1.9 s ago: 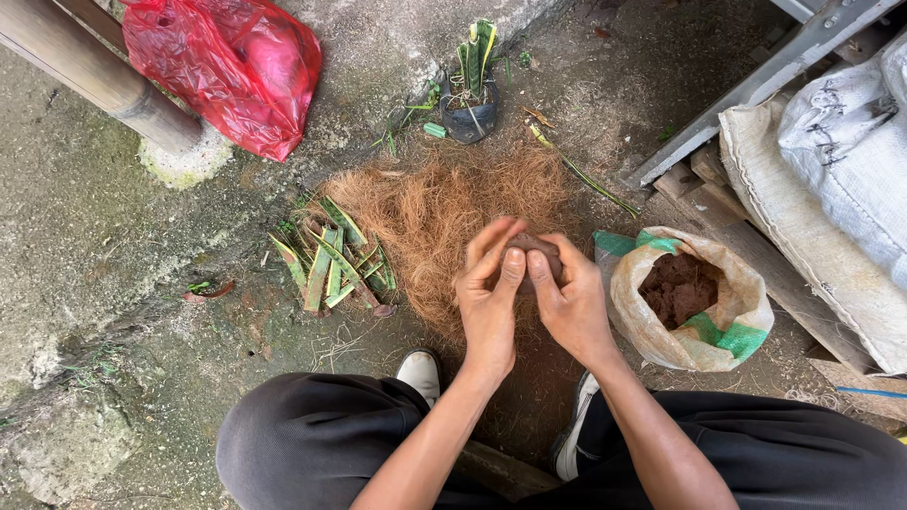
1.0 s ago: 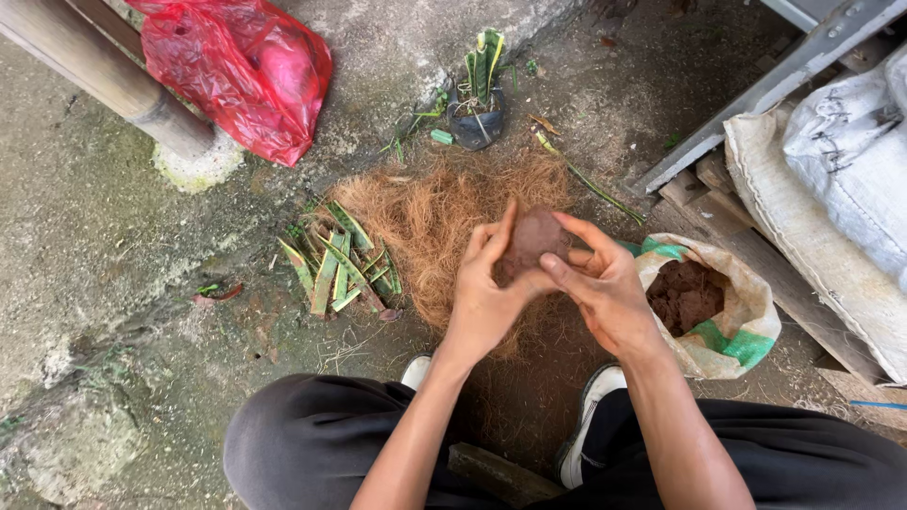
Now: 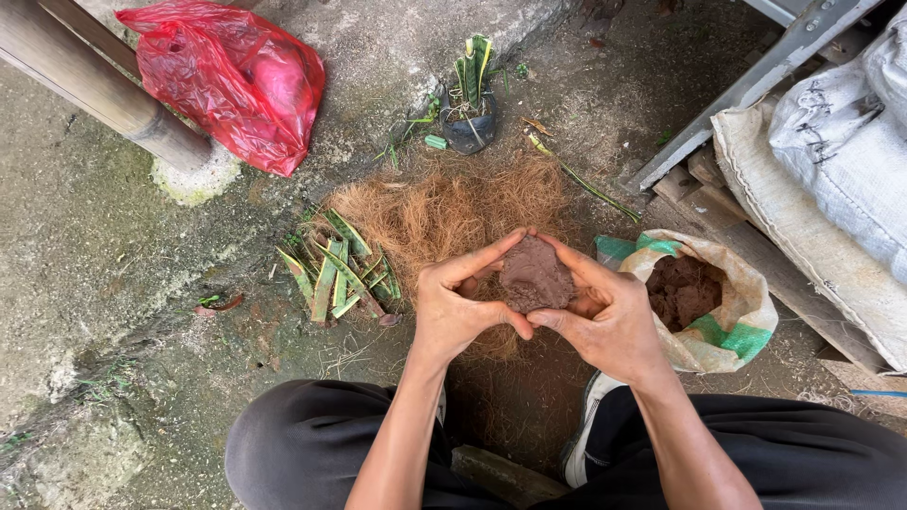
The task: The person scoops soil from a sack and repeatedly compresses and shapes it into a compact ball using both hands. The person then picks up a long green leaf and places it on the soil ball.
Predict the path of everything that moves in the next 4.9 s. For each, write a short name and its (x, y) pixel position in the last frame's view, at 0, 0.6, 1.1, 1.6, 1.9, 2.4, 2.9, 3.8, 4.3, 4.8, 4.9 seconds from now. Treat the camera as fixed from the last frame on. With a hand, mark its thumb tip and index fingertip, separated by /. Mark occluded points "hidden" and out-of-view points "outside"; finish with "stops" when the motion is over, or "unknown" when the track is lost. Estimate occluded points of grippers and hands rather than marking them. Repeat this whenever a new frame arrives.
brown soil ball: (536, 275) (532, 259) (540, 280) (531, 284) (531, 296) (536, 296) (502, 298) (548, 292) (536, 313) stops
left hand: (536, 323)/(517, 235) (505, 275)/(523, 210) (529, 300)/(535, 232) (490, 300)/(544, 238) (511, 312)/(542, 253) (478, 292)/(531, 242) (451, 249)/(514, 234) (479, 262)/(522, 222) (473, 289)/(458, 232) (465, 271)/(503, 209) (485, 278)/(522, 206)
right hand: (533, 320)/(545, 241) (533, 297)/(547, 232) (525, 321)/(529, 241) (510, 312)/(531, 251) (523, 347)/(526, 247) (525, 317)/(523, 269) (494, 348)/(504, 256) (587, 244)/(535, 269) (603, 261)/(533, 295) (608, 275)/(526, 263) (594, 293)/(524, 236)

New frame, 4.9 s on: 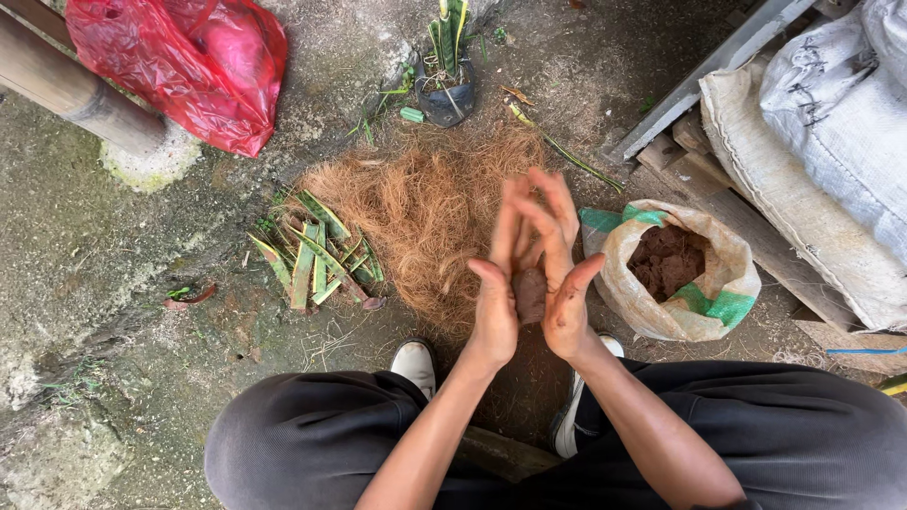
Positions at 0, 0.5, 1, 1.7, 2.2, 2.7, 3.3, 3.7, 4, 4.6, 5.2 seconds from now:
brown soil ball: (530, 295) (509, 305) (516, 301) (545, 250) (519, 238) (508, 243) (529, 233) (515, 232) (527, 241) stops
left hand: (470, 262)/(506, 182) (484, 255)/(515, 201) (447, 248)/(476, 196) (551, 268)/(530, 231) (513, 242)/(506, 238) (525, 248)/(498, 237) (514, 256)/(484, 204) (509, 231)/(502, 221) (509, 253)/(504, 242) (529, 245)/(521, 221) (522, 248)/(515, 233)
right hand: (585, 272)/(510, 214) (539, 283)/(536, 197) (574, 266)/(523, 197) (617, 196)/(568, 224) (520, 247)/(508, 217) (512, 242)/(512, 220) (554, 215)/(539, 216) (531, 224)/(527, 181) (524, 250)/(514, 214) (543, 218)/(536, 212) (534, 232)/(521, 231)

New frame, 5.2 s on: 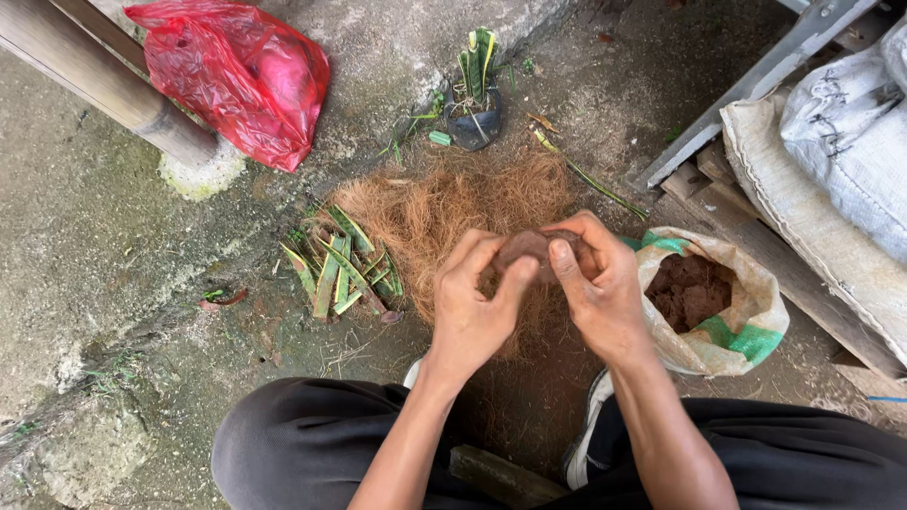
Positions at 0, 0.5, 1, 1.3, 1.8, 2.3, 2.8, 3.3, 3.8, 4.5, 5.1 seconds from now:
brown soil ball: (537, 255) (525, 263) (536, 250) (536, 257) (520, 239) (521, 256) (502, 276) (509, 266) (509, 264) (529, 250) (545, 260)
left hand: (535, 264)/(529, 249) (537, 276)/(527, 261) (543, 261)/(525, 238) (526, 254)/(518, 248) (526, 258)/(508, 230) (524, 268)/(502, 255) (496, 268)/(492, 271) (507, 272)/(497, 238) (518, 284)/(481, 221) (502, 261)/(481, 223) (529, 266)/(526, 234)
right hand: (548, 250)/(537, 248) (547, 263)/(536, 217) (550, 239)/(544, 230) (543, 259)/(532, 217) (542, 248)/(550, 227) (531, 257)/(532, 248) (513, 271)/(506, 226) (513, 266)/(509, 234) (521, 256)/(515, 229) (542, 254)/(537, 240) (545, 265)/(548, 226)

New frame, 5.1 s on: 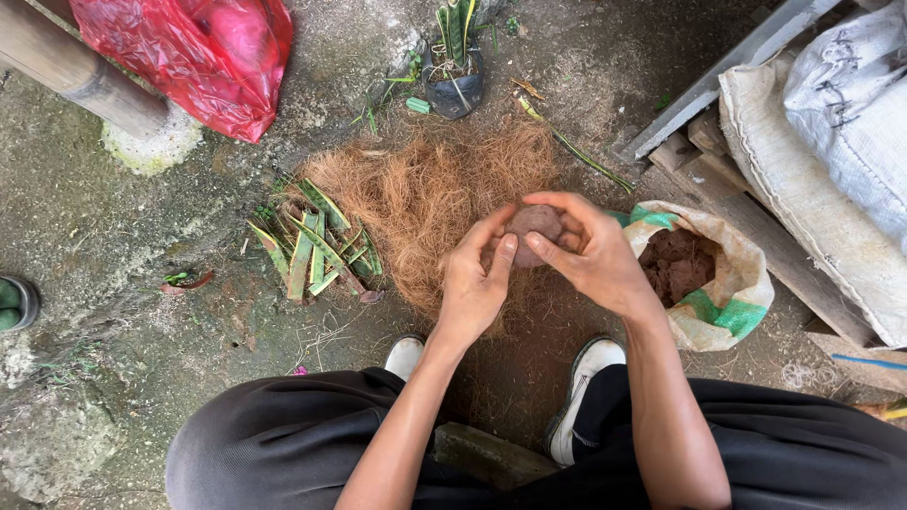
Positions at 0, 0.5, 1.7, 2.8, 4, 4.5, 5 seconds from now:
brown soil ball: (531, 234) (527, 233) (522, 232) (491, 235) (538, 238) (534, 234) (525, 237)
left hand: (515, 241)/(511, 206) (513, 239)/(509, 214) (523, 241)/(512, 228) (478, 231)/(461, 196) (527, 280)/(517, 202) (526, 277)/(516, 201) (507, 248)/(503, 210)
right hand: (532, 240)/(534, 197) (530, 233)/(547, 205) (532, 228)/(536, 228) (499, 283)/(511, 194) (569, 230)/(546, 210) (567, 215)/(552, 247) (555, 219)/(536, 223)

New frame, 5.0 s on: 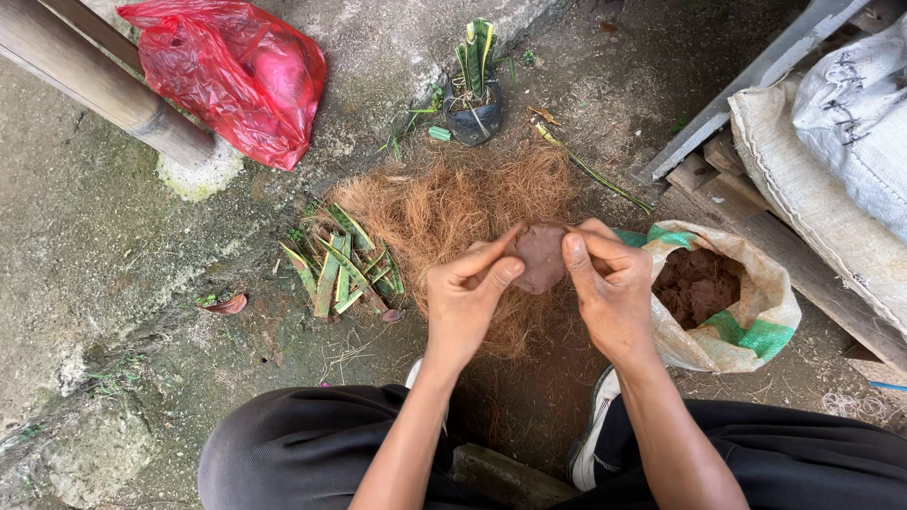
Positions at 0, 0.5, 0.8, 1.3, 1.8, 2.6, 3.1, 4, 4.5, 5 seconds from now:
brown soil ball: (539, 258) (522, 271) (526, 262) (498, 273) (504, 290) (499, 286) (489, 288) (490, 285) (500, 285) (493, 289)
left hand: (521, 269)/(517, 232) (510, 269)/(506, 231) (505, 257)/(510, 212) (455, 238)/(519, 226) (467, 252)/(526, 261) (454, 243)/(486, 222) (440, 239)/(488, 217) (442, 237)/(478, 214) (442, 241)/(482, 207) (443, 236)/(492, 205)
right hand: (568, 240)/(550, 245) (546, 254)/(540, 249) (550, 244)/(537, 239) (540, 241)/(556, 191) (505, 234)/(515, 195) (505, 272)/(494, 265) (498, 279)/(494, 249) (506, 281)/(492, 253) (531, 274)/(497, 249) (499, 280)/(491, 256)

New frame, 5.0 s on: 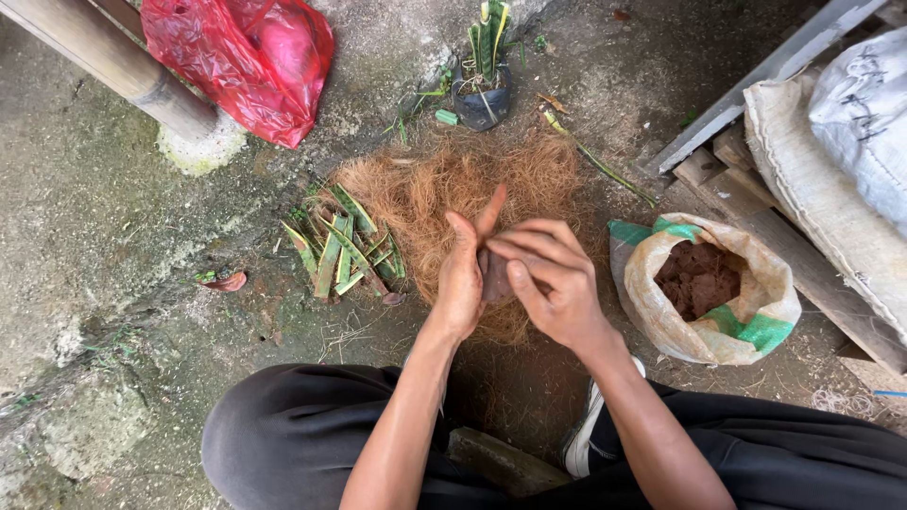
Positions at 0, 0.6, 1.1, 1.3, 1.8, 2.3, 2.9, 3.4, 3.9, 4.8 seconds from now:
brown soil ball: (499, 275) (499, 261) (486, 262) (500, 263) (507, 277) (555, 254) (587, 236) (562, 254) (543, 272) (542, 250)
left hand: (451, 219)/(500, 192) (449, 213)/(509, 190) (410, 221)/(510, 193) (418, 223)/(527, 194) (431, 224)/(491, 186) (527, 250)/(528, 239) (513, 105)/(495, 44) (514, 236)/(539, 213) (511, 237)/(552, 252) (538, 258)/(545, 241)
right hand: (506, 266)/(498, 242) (524, 247)/(518, 220) (554, 274)/(546, 229) (508, 302)/(523, 228) (493, 322)/(493, 251) (531, 279)/(546, 215) (550, 263)/(579, 193) (538, 291)/(557, 218) (522, 316)/(529, 230) (525, 288)/(542, 208)

